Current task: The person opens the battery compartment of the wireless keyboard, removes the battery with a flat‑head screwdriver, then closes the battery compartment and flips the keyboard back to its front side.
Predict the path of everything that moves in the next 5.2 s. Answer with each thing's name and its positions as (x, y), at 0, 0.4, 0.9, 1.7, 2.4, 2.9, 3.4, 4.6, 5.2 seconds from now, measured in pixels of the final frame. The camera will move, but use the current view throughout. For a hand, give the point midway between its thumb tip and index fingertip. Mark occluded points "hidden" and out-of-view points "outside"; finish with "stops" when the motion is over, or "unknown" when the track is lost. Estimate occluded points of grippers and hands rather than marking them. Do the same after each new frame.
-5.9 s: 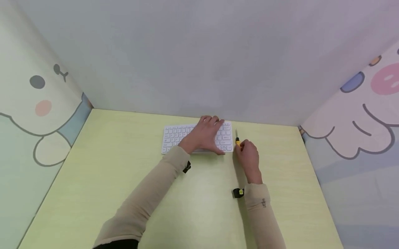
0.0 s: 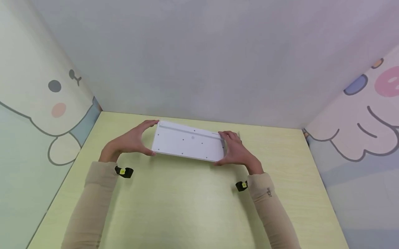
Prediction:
white wireless keyboard: (189, 141) (188, 144) (188, 148) stops
left hand: (156, 138) (155, 144) (156, 147) (156, 149) (163, 143) (184, 141) (195, 142) stops
right hand: (217, 149) (216, 149) (214, 150) (213, 152) (212, 147) (212, 141) stops

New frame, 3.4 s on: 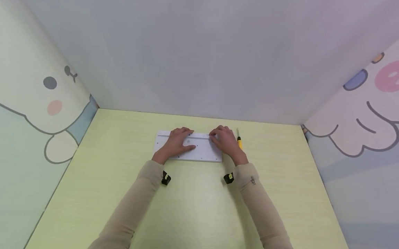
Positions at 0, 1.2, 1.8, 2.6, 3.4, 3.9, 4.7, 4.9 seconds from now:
small white battery cover: (209, 136) (209, 135) (209, 134) (210, 134) (210, 129) stops
right hand: (210, 137) (210, 137) (211, 137) (212, 136) (212, 130) stops

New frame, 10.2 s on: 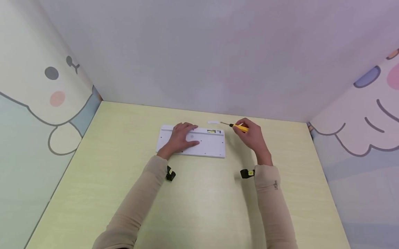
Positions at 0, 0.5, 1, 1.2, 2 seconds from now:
yellow and black screwdriver: (234, 126) (229, 129) (227, 132) (226, 131) (224, 128)
right hand: (236, 127) (232, 130) (228, 133) (227, 132) (224, 129)

